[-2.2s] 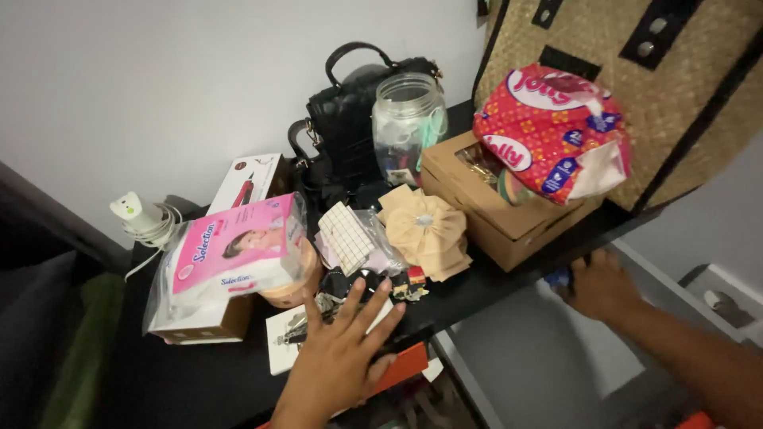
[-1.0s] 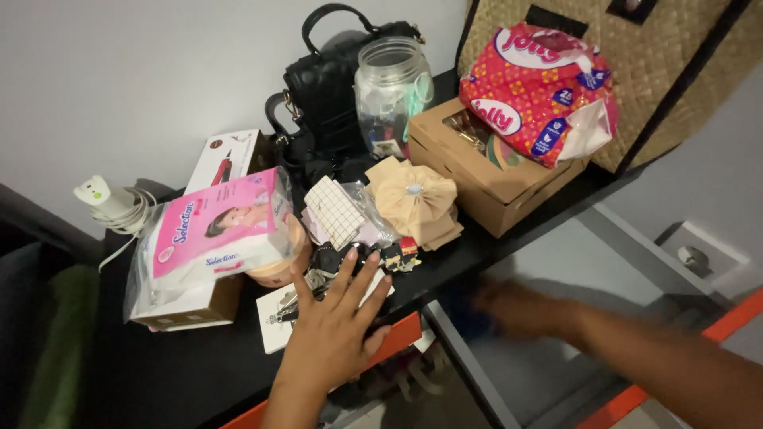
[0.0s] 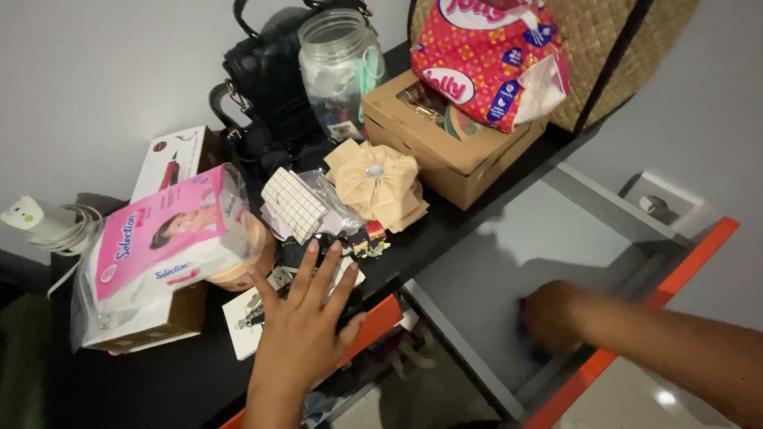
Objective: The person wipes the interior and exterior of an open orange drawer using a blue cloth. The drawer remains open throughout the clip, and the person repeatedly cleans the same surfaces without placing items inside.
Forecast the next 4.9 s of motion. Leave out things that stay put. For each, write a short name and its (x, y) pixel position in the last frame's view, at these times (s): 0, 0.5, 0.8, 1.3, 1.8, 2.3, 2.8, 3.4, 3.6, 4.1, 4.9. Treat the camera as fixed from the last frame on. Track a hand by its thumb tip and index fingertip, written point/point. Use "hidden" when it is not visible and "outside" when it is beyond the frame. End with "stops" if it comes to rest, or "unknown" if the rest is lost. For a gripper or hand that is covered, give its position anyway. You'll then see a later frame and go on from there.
blue plaid cloth: (532, 334) (543, 287) (485, 281) (445, 287) (569, 218) (512, 253) (445, 294) (529, 362) (512, 311) (466, 300) (551, 242)
left hand: (365, 313)/(355, 266) (363, 315)/(353, 267) (365, 318)/(365, 276) (387, 310)/(419, 286) (384, 312)/(418, 286) (398, 312)/(422, 291) (405, 316)/(422, 286) (392, 306)/(422, 288) (391, 308)/(421, 290) (398, 312)/(421, 292) (391, 310)/(418, 291)
right hand: (551, 334)/(551, 336) (575, 305)/(575, 305) (523, 295)/(505, 289) (474, 297)/(448, 294) (538, 234)/(545, 240) (472, 238)/(459, 219) (451, 295)/(424, 271) (554, 344)/(502, 353) (555, 308)/(501, 311) (495, 315)/(466, 296) (551, 231)/(557, 232)

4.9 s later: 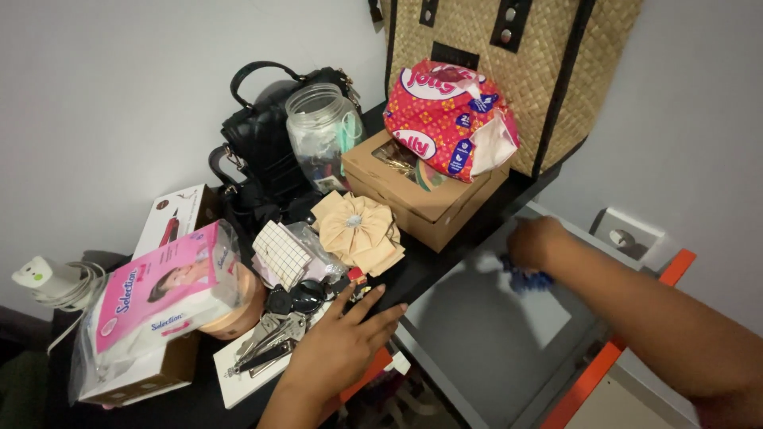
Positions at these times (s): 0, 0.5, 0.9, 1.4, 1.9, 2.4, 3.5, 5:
blue plaid cloth: (526, 274) (531, 276) (527, 292) (543, 306) (532, 298) (524, 285) (504, 420) (511, 418)
left hand: (371, 346)/(397, 326) (372, 344)/(399, 319) (375, 343)/(399, 324) (373, 343)/(398, 321) (370, 343)/(396, 326) (373, 343)/(397, 325) outside (443, 400)/(474, 395)
right hand: (524, 264)/(531, 265) (535, 279)/(527, 265) (503, 251)/(490, 245) (517, 265)/(480, 256) (508, 254)/(487, 248) (522, 334)/(508, 285) (496, 401)/(487, 406) outside/(507, 427)

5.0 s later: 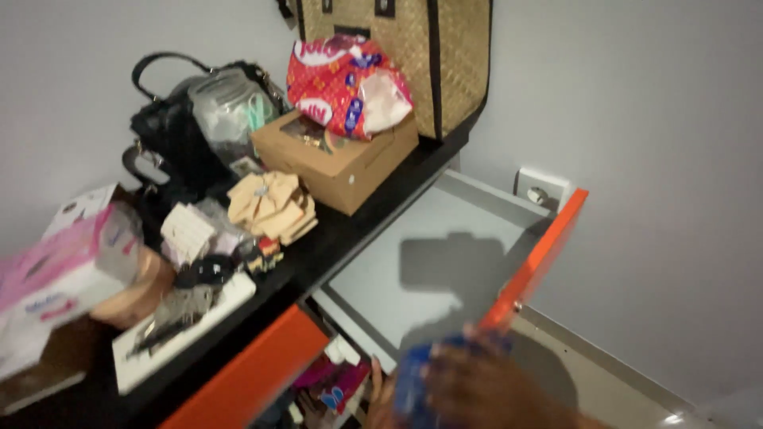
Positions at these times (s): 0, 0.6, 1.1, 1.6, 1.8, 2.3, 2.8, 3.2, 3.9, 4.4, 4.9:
blue plaid cloth: (439, 374) (467, 344) (461, 336) (541, 274) (556, 232) (478, 361) (478, 362) (465, 365) (488, 308) (535, 231) (579, 212)
left hand: (385, 379)/(415, 368) (393, 416)/(435, 383) (409, 404)/(434, 400) (411, 397)/(427, 403) (413, 397)/(431, 404) (418, 403)/(432, 407) (419, 409)/(433, 411) (411, 407)/(438, 383) (412, 407)/(432, 402) (414, 398)/(428, 412) (412, 395)/(429, 408)
right hand: (455, 399)/(434, 382) (470, 398)/(465, 359) (460, 395)/(464, 352) (533, 279)/(563, 258) (542, 257)/(572, 236) (463, 381)/(497, 345) (460, 412)/(475, 365) (456, 424)/(464, 380) (484, 337)/(477, 302) (530, 253)/(536, 244) (568, 232)/(587, 219)

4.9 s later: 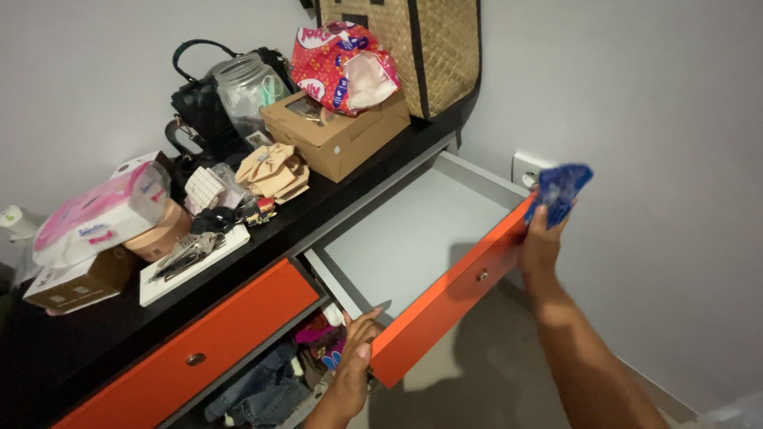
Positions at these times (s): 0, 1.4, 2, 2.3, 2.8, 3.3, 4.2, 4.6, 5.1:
blue plaid cloth: (557, 192) (447, 321) (472, 234) (439, 239) (423, 216) (363, 276) (372, 302) (388, 325) (400, 235)
left hand: (364, 336)/(386, 355) (364, 343)/(386, 356) (354, 353)/(394, 338) (370, 329)/(376, 305) (379, 321)/(384, 290) (369, 331)/(336, 278) (367, 337)/(339, 287) (363, 333)/(359, 299) (361, 325)/(362, 300)
right hand: (541, 210)/(568, 201) (432, 354)/(452, 330) (480, 243)/(482, 231) (460, 249)/(444, 219) (424, 226)/(431, 212) (375, 280)/(351, 267) (390, 298)/(373, 302) (414, 305)/(401, 317) (419, 243)/(405, 242)

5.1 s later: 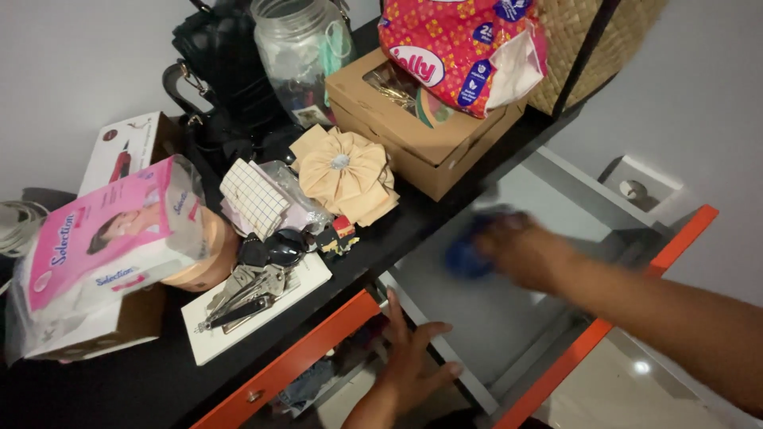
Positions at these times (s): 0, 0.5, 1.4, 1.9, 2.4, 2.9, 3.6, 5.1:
blue plaid cloth: (479, 244) (454, 225) (534, 277) (565, 181) (531, 173) (573, 200) (602, 221) (552, 300)
right hand: (504, 257)/(486, 253) (473, 223)/(464, 214) (563, 295)/(572, 288) (580, 209)/(562, 165) (561, 187)/(528, 157) (590, 218)/(569, 202) (644, 226)/(596, 217) (565, 294)/(572, 292)

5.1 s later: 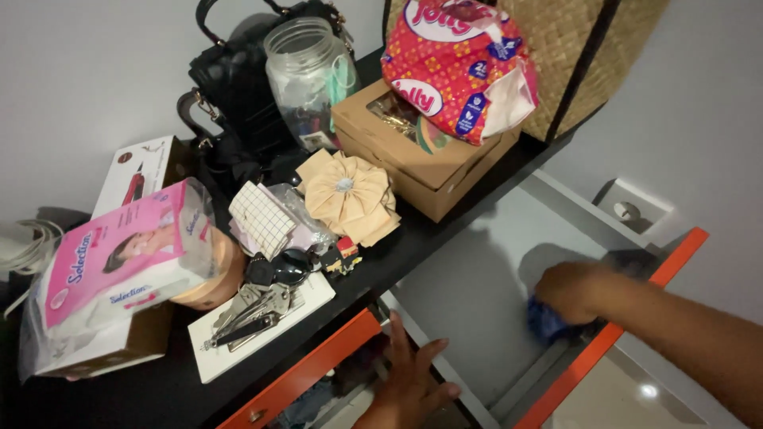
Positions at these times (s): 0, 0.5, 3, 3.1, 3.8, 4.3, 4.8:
blue plaid cloth: (550, 319) (467, 340) (507, 386) (488, 300) (462, 318) (497, 285) (502, 294)
left hand: (457, 390)/(444, 345) (452, 366)/(442, 335) outside/(381, 411) (404, 422)/(394, 391) (410, 368)/(420, 338) (391, 352)/(422, 330) (395, 343)/(422, 323)
right hand: (563, 314)/(570, 312) (502, 329)/(470, 300) (514, 383)/(477, 378) (532, 313)/(484, 301) (475, 342)/(460, 339) (495, 339)/(468, 336) (495, 396)/(490, 381)

